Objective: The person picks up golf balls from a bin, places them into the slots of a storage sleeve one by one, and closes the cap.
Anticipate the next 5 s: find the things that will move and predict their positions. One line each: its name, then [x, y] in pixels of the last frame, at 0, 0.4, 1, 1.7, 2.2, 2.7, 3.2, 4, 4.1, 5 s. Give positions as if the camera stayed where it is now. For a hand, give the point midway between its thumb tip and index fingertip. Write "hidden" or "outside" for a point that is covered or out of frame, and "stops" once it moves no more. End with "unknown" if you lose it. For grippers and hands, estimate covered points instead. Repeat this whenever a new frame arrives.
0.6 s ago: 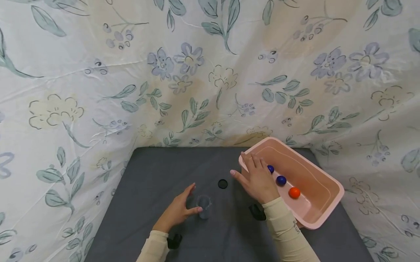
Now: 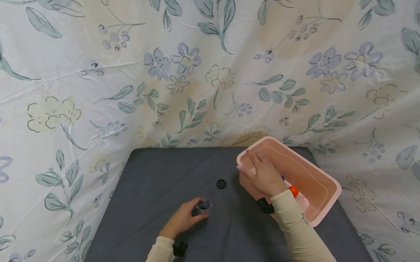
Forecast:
clear plastic storage sleeve: [203, 208] [198, 199] [198, 194] [201, 193] [200, 192] [200, 191] [202, 192] stops
blue golf ball: [266, 168] [266, 168] [266, 168] [265, 166] [264, 165] [264, 164] [266, 163] [264, 154] [261, 155] [236, 166]
left hand: [209, 210] [204, 204] [201, 199] [203, 197] [203, 196] [203, 196] [206, 197] stops
right hand: [245, 158] [258, 156] [265, 162] [267, 170] [267, 169] [267, 168] [267, 167] [263, 156] [261, 156] [235, 167]

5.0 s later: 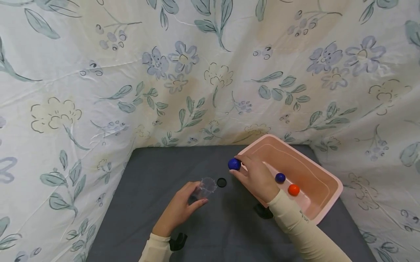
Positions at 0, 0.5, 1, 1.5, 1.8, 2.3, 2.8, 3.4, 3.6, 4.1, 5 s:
blue golf ball: [234, 164] [224, 171] [216, 176] [212, 179] [210, 182] [201, 193] [198, 194] stops
right hand: [234, 166] [223, 172] [215, 178] [211, 180] [209, 182] [210, 180] [218, 175] [240, 162] [246, 159] [267, 148] [273, 167]

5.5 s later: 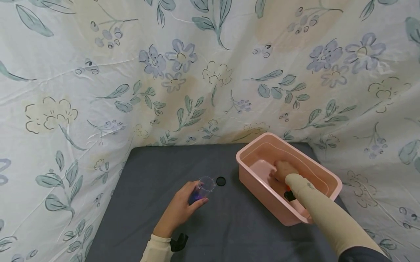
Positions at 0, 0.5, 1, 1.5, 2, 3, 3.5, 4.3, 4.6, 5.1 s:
blue golf ball: [277, 175] [275, 173] [273, 172] [268, 164] [258, 162] [223, 183] [213, 189] [203, 199] stops
right hand: [275, 172] [279, 176] [276, 175] [265, 166] [254, 163] [221, 178] [212, 183] [216, 179] [228, 171] [253, 158]

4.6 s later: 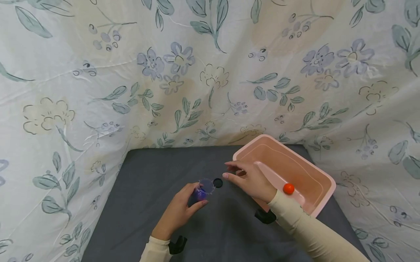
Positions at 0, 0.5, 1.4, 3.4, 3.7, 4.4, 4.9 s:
orange golf ball: [289, 188] [289, 188] [289, 188] hidden hidden [273, 169] [266, 164]
right hand: [225, 171] [250, 158] [273, 165] unknown

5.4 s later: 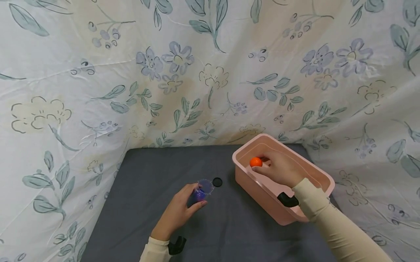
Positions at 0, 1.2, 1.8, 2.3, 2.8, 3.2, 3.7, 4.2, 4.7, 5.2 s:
clear plastic storage sleeve: [202, 191] [200, 193] [200, 193] [199, 195] [197, 195] [195, 198] [195, 200] [194, 204] [195, 210] [195, 210]
orange golf ball: [256, 163] [221, 175] [207, 182] [203, 188] [197, 192] [196, 195] [195, 197] [194, 201] [196, 207] [195, 207]
left hand: [206, 195] [205, 197] [205, 197] [205, 197] [204, 197] [202, 200] [201, 202] [201, 205] [202, 210] [202, 211]
right hand: [255, 165] [219, 178] [205, 184] [202, 188] [210, 177] [213, 179] [214, 180] [216, 182] stops

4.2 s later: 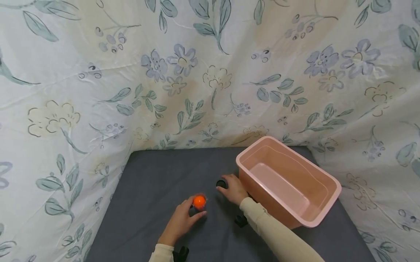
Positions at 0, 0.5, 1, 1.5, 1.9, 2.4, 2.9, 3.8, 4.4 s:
clear plastic storage sleeve: [199, 205] [200, 211] stops
black round cap: [221, 184] [221, 185] [220, 185] [221, 185] [221, 184] [219, 186] [211, 187] [201, 202] [201, 205]
left hand: [206, 206] [207, 211] [207, 212] [204, 209] [201, 208] [201, 205] [198, 200] [197, 200] [202, 200]
right hand: [220, 183] [221, 183] [222, 186] [222, 187] [221, 184] [216, 184] [211, 187] [200, 204] [200, 207]

